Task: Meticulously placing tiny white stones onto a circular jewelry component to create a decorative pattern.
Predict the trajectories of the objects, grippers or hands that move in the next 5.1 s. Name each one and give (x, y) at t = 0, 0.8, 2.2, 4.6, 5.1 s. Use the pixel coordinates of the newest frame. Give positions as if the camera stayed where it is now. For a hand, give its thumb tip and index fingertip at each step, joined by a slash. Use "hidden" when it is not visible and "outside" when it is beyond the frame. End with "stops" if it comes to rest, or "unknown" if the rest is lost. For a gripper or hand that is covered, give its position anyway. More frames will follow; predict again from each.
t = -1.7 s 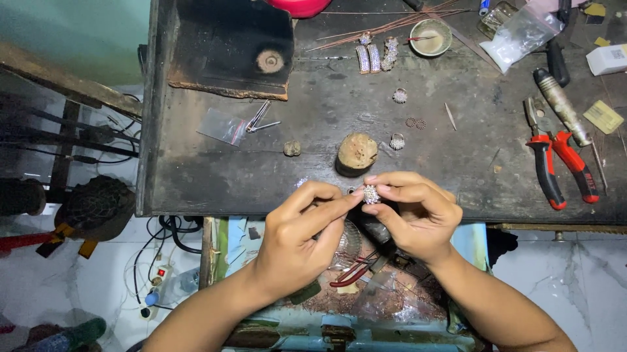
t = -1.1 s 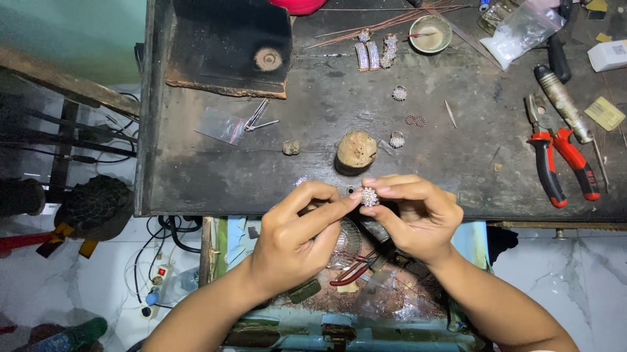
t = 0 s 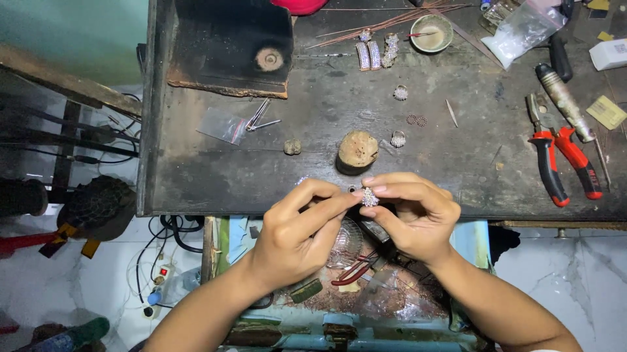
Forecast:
round stone-studded jewelry piece: (369, 198) (366, 201) (363, 206) hidden (390, 189)
left hand: (340, 203)/(360, 201) (340, 202)/(356, 205) (344, 207)/(351, 207) (282, 200)/(292, 193) (281, 198)/(292, 186)
right hand: (361, 206)/(373, 193) (357, 208)/(369, 200) (361, 206)/(370, 217) (505, 330)/(577, 330) (389, 201)/(400, 191)

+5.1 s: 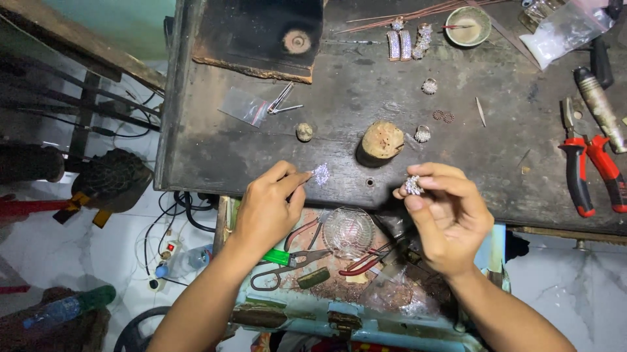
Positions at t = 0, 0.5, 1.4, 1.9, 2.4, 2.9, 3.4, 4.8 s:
round stone-studded jewelry piece: (413, 185) (413, 185) (408, 182) (401, 182) (395, 189) (395, 192) stops
left hand: (298, 184)/(310, 174) (302, 184)/(312, 174) (305, 185)/(314, 177) (305, 185)/(312, 185) (352, 190)/(370, 184) (368, 199)/(393, 190) (366, 200)/(390, 190) (361, 201)/(386, 193)
right hand: (412, 197)/(424, 188) (411, 194)/(423, 181) (406, 194)/(416, 176) (400, 193)/(408, 172) (394, 198)/(405, 177) (390, 202)/(403, 188) (389, 203)/(404, 192) (384, 204)/(400, 194)

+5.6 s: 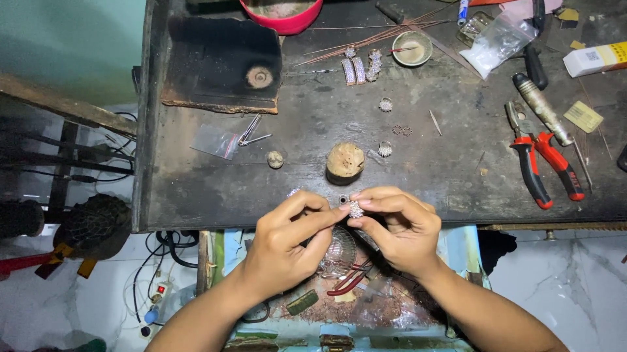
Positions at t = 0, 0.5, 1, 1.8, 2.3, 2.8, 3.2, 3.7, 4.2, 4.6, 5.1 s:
round stone-studded jewelry piece: (356, 209) (356, 209) (354, 209) (355, 218) (359, 224) (358, 220) (355, 218) (354, 227) (349, 234) (347, 236) (375, 191)
left hand: (324, 219)/(346, 208) (324, 218)/(346, 209) (325, 221)/(343, 208) (327, 228)/(347, 218) (327, 234)/(346, 225) (327, 228)/(346, 219) (331, 228)/(344, 219) (330, 227)/(343, 228) (331, 234)/(338, 233) (332, 237)/(336, 234) (266, 174)/(274, 165)
right hand: (350, 220)/(362, 208) (350, 220)/(362, 208) (350, 218)/(362, 210) (359, 218)/(362, 229) (357, 228)/(367, 228) (354, 231)/(367, 222) (353, 229)/(364, 221) (359, 220)/(360, 236) (351, 227)/(352, 244) (350, 231)/(351, 248) (374, 199)/(384, 193)

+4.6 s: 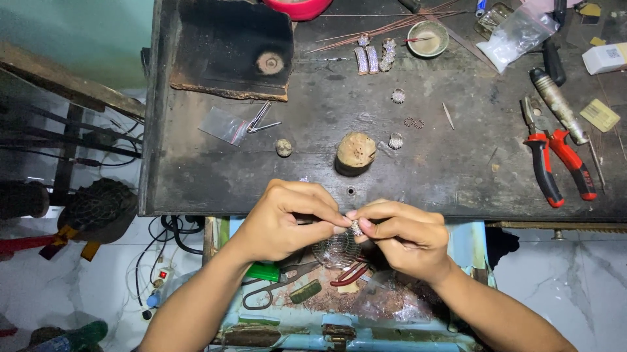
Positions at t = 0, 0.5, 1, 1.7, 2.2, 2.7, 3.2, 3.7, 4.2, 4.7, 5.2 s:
round stone-studded jewelry piece: (357, 227) (385, 183) (377, 190) (376, 189) (372, 191) (371, 191) (368, 190) (367, 189) (369, 189) (380, 196) (383, 202)
left hand: (341, 227)/(346, 224) (276, 162)/(284, 153) (269, 167)/(282, 156) (281, 195)/(289, 188) (279, 195)/(289, 188) (275, 193)/(285, 187) (271, 188)/(282, 183) (273, 189)/(282, 185) (273, 188)/(285, 185) (331, 204)/(351, 194) (346, 211)/(369, 201)
right hand: (361, 221)/(360, 239) (385, 191)/(395, 185) (374, 199)/(386, 190) (374, 197)/(386, 187) (372, 199)/(382, 188) (369, 202)/(380, 189) (366, 199)/(376, 185) (366, 197)/(374, 183) (369, 197)/(375, 182) (379, 205)/(386, 189) (379, 212)/(393, 197)

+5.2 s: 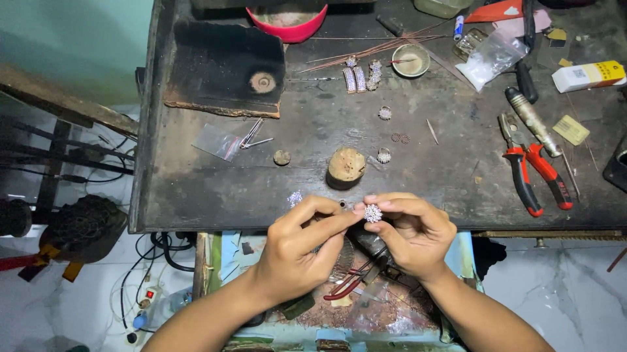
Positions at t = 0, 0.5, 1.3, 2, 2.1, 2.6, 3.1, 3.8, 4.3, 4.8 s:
round stone-studded jewelry piece: (372, 213) (369, 213) (366, 211) (362, 214) (362, 214) (360, 217) (361, 219) (361, 226) (355, 231) (351, 228)
left hand: (337, 222)/(359, 212) (337, 221)/(356, 211) (335, 219)/(353, 209) (334, 220)/(351, 211) (334, 220)/(350, 212) (330, 219)/(347, 210) (338, 223)/(349, 215) (339, 227)/(351, 226) (335, 228)/(344, 231) (336, 228)/(344, 226)
right hand: (368, 223)/(381, 208) (364, 224)/(378, 212) (361, 221)/(374, 211) (357, 225)/(371, 217) (356, 226)/(371, 217) (356, 230)/(370, 217) (354, 229)/(367, 219) (369, 222)/(370, 238) (358, 226)/(360, 241) (355, 226)/(356, 239)

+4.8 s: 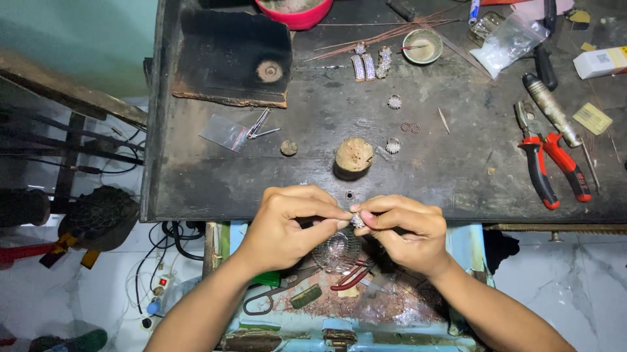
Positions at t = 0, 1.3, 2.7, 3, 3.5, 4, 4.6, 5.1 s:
round stone-studded jewelry piece: (358, 220) (374, 187) (371, 191) (369, 192) (369, 191) (366, 192) (366, 190) (359, 204)
left hand: (342, 220)/(350, 218) (269, 174)/(282, 163) (286, 187)/(294, 184) (287, 186)/(295, 185) (290, 187)/(297, 186) (290, 188)/(297, 186) (283, 183)/(295, 179) (316, 209)/(329, 203)
right hand: (361, 217)/(363, 231) (371, 197)/(381, 182) (368, 200)/(378, 185) (366, 201)/(376, 185) (366, 202)/(375, 186) (364, 203)/(373, 187) (364, 200)/(368, 181) (355, 215)/(362, 197)

